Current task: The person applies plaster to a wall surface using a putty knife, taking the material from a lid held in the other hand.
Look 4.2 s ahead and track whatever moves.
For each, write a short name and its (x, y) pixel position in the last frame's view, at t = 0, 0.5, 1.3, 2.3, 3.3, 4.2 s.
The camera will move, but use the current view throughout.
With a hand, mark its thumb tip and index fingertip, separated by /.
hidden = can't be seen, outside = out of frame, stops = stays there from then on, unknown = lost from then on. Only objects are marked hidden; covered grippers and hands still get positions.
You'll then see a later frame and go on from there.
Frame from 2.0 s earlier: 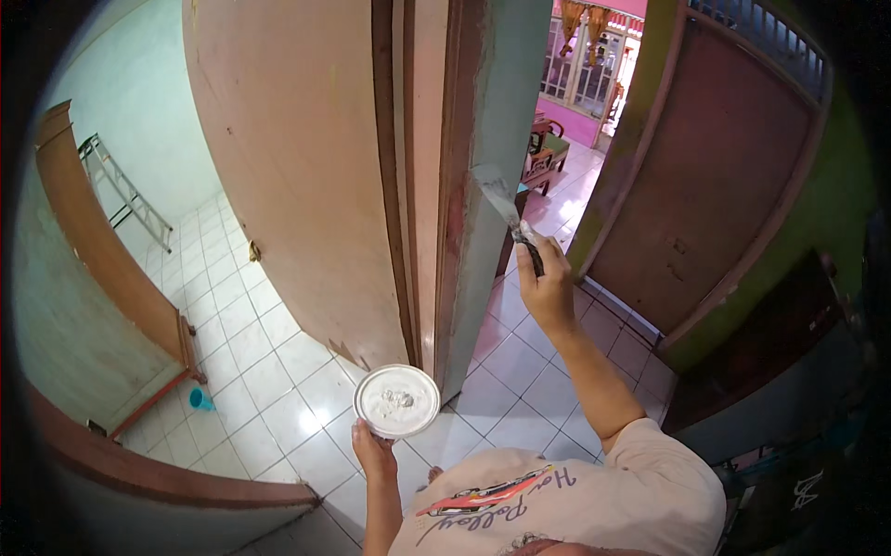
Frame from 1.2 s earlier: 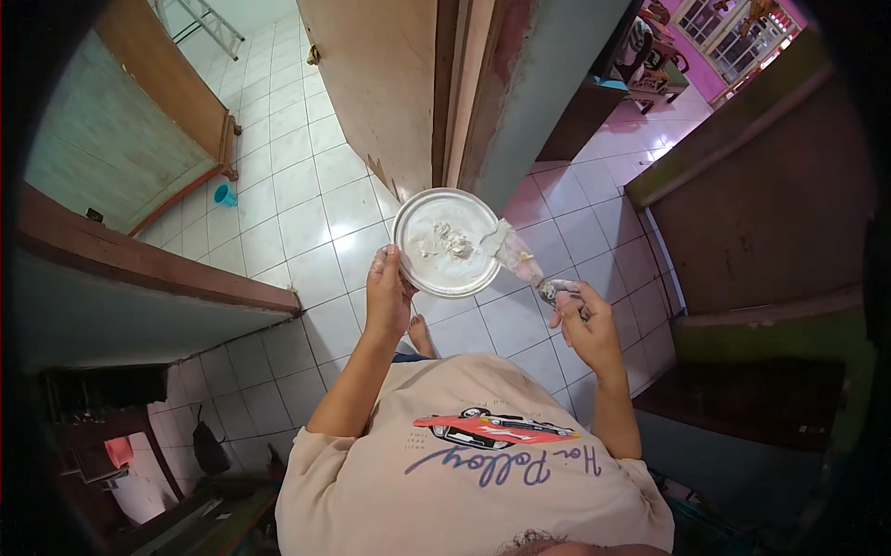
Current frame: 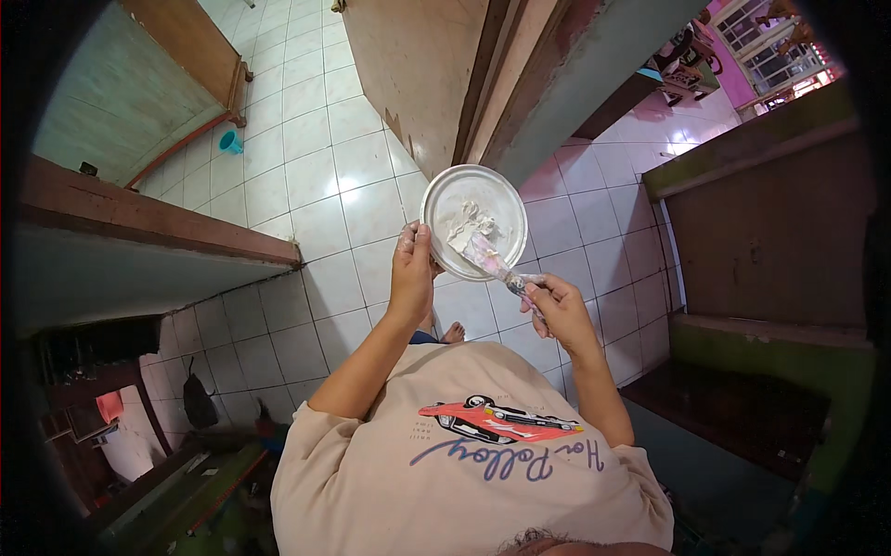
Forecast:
round white lid with plaster: (473, 222) (474, 223) (462, 211) (453, 202) (454, 203) (450, 209)
putty knife with dark handle: (504, 274) (497, 245) (812, 174) hidden hidden hidden
left hand: (425, 227)/(435, 224) (423, 225)/(436, 222) (404, 211)/(418, 207) (401, 217)/(411, 206) stops
right hand: (529, 286)/(521, 290) (522, 258)/(514, 257) (808, 221)/(809, 190) unknown

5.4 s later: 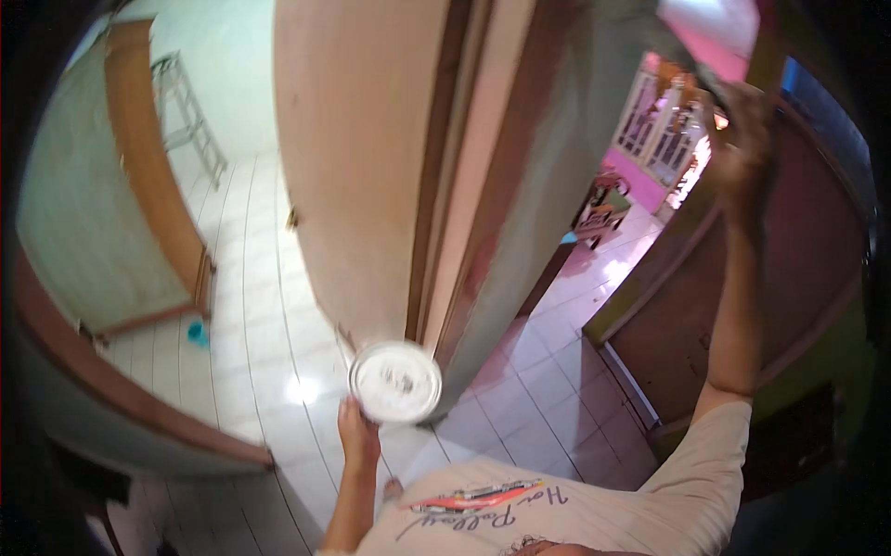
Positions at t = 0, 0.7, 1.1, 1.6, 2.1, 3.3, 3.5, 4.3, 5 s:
putty knife with dark handle: (689, 64) (464, 369) (460, 362) (457, 369) (435, 374) (440, 403) (435, 404) (496, 337) (659, 59)
left hand: (345, 397)/(355, 391) (338, 403)/(349, 398) (344, 407)/(351, 400) (338, 404)/(350, 399) (346, 405)/(356, 398) (347, 403)/(357, 397) (349, 405)/(359, 398) (349, 408)/(358, 413) (339, 411)/(348, 404)
right hand: (692, 101)/(695, 79) (492, 374)/(484, 362) (487, 367)/(477, 355) (486, 370)/(475, 358) (462, 378)/(457, 364) (465, 412)/(460, 397) (459, 414)/(455, 399) (514, 363)/(517, 340) (693, 80)/(677, 74)

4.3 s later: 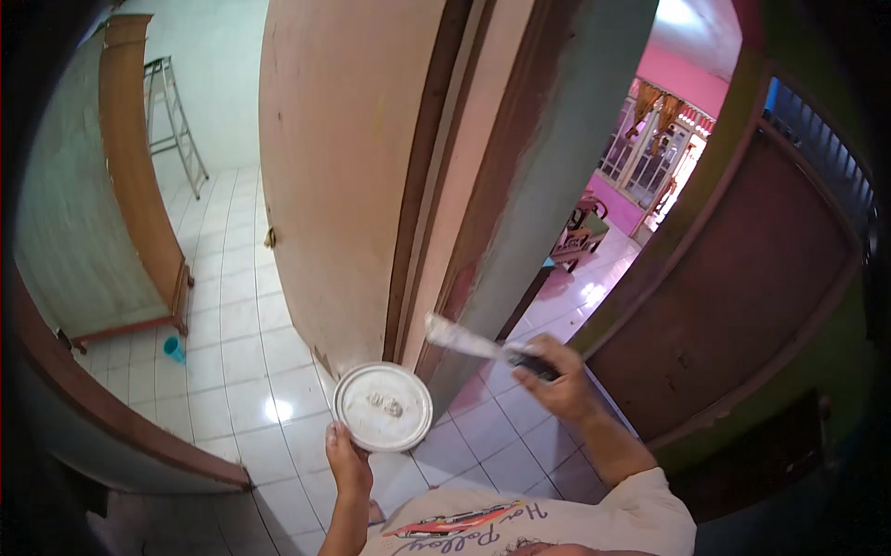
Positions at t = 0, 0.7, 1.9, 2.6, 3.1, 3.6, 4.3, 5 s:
putty knife with dark handle: (496, 349) (660, 86) (649, 65) (661, 35) (663, 23) (654, 12) (655, 4) (645, 28)
right hand: (514, 374)/(516, 352) (690, 106)/(675, 101) (680, 78)/(666, 75) (691, 56)/(678, 55) (696, 42)/(680, 37) (685, 27)/(674, 29) (688, 18)/(676, 25) (680, 40)/(668, 42)

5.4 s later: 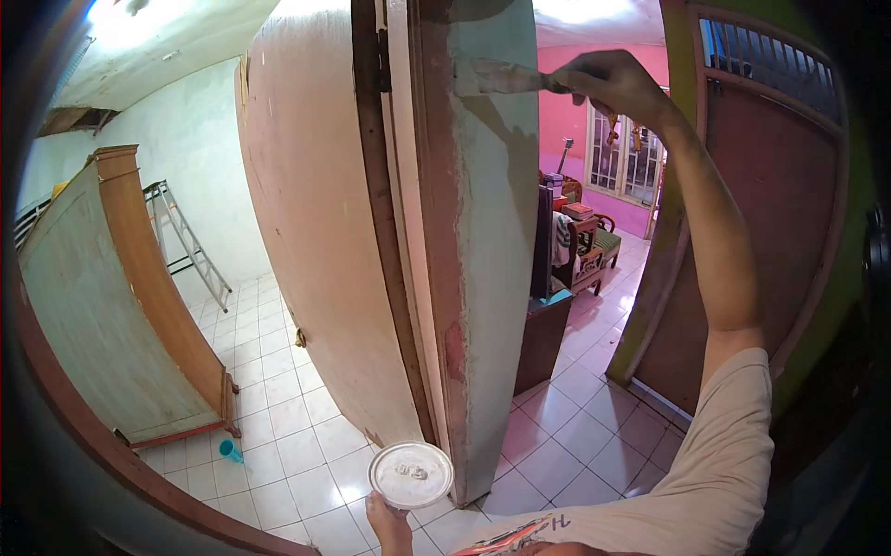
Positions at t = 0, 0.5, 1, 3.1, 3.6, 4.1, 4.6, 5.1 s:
putty knife with dark handle: (536, 81) (536, 99) (522, 204) (529, 122) (537, 140) (531, 202) (527, 230) (524, 248)
right hand: (564, 76)/(560, 83) (576, 116)/(558, 112) (551, 226)/(532, 214) (550, 127)/(551, 118) (559, 146)/(564, 138) (545, 214)/(555, 206) (544, 239)/(547, 231) (525, 273)/(534, 273)

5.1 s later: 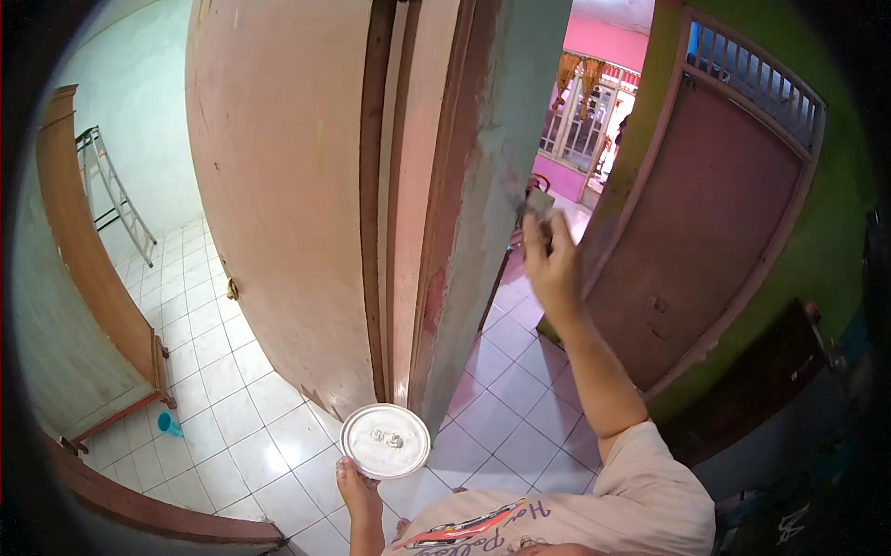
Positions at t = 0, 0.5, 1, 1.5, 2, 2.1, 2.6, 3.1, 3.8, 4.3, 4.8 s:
round white lid with plaster: (384, 441) (384, 446) (385, 443) (386, 443) (395, 441) (397, 437) (411, 442) (418, 436) (560, 378) (526, 315) (484, 265)
putty knife with dark handle: (526, 195) (514, 390) (489, 418) (476, 417) (463, 428) (465, 429) (473, 447) (484, 460) (584, 440) (574, 343) (528, 249)
left hand: (347, 458)/(354, 452) (344, 456)/(353, 455) (345, 453)/(353, 455) (344, 450)/(351, 452) (348, 442)/(355, 441) (353, 433)/(360, 436) (375, 423)/(383, 432) (381, 417)/(389, 423) (530, 355)/(538, 364) (499, 301)/(507, 309) (456, 261)/(462, 263)
right hand: (527, 221)/(532, 221) (515, 410)/(519, 405) (489, 438)/(496, 431) (481, 437)/(482, 430) (469, 447)/(470, 444) (469, 451)/(471, 446) (467, 468)/(473, 463) (477, 477)/(486, 473) (573, 452)/(580, 448) (567, 353)/(573, 353) (529, 254)/(532, 253)

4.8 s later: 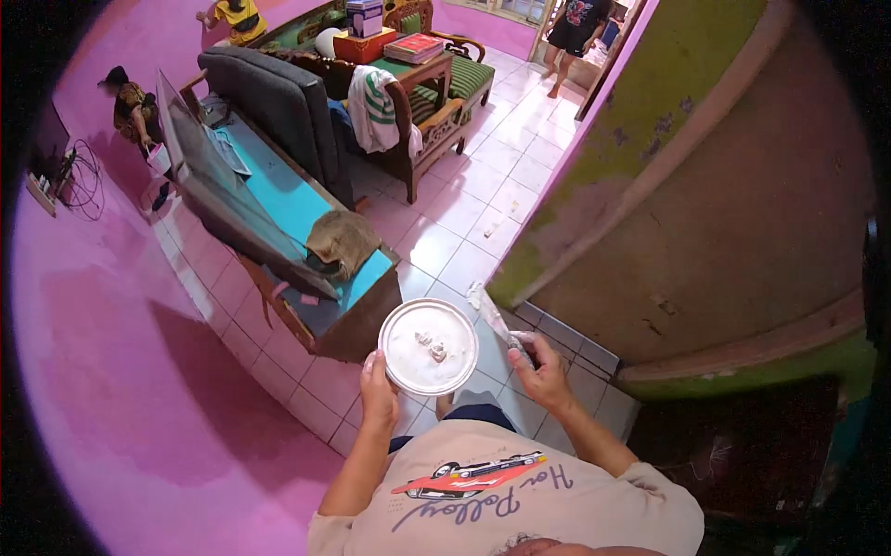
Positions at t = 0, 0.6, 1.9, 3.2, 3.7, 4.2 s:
round white lid with plaster: (427, 346) (445, 303) (447, 297) (426, 328) (419, 335) (420, 379)
putty knife with dark handle: (507, 335) (518, 313) (497, 359) (458, 333) (442, 322) (433, 366)
left hand: (379, 355)/(390, 347) (396, 299)/(408, 296) (397, 283)/(412, 284) (402, 367)/(403, 355) (427, 376)/(421, 367) (439, 409)/(431, 404)
right hand: (511, 354)/(514, 339) (520, 334)/(528, 323) (501, 388)/(516, 371) (479, 325)/(488, 310) (449, 297)/(448, 284) (454, 288)/(452, 288)

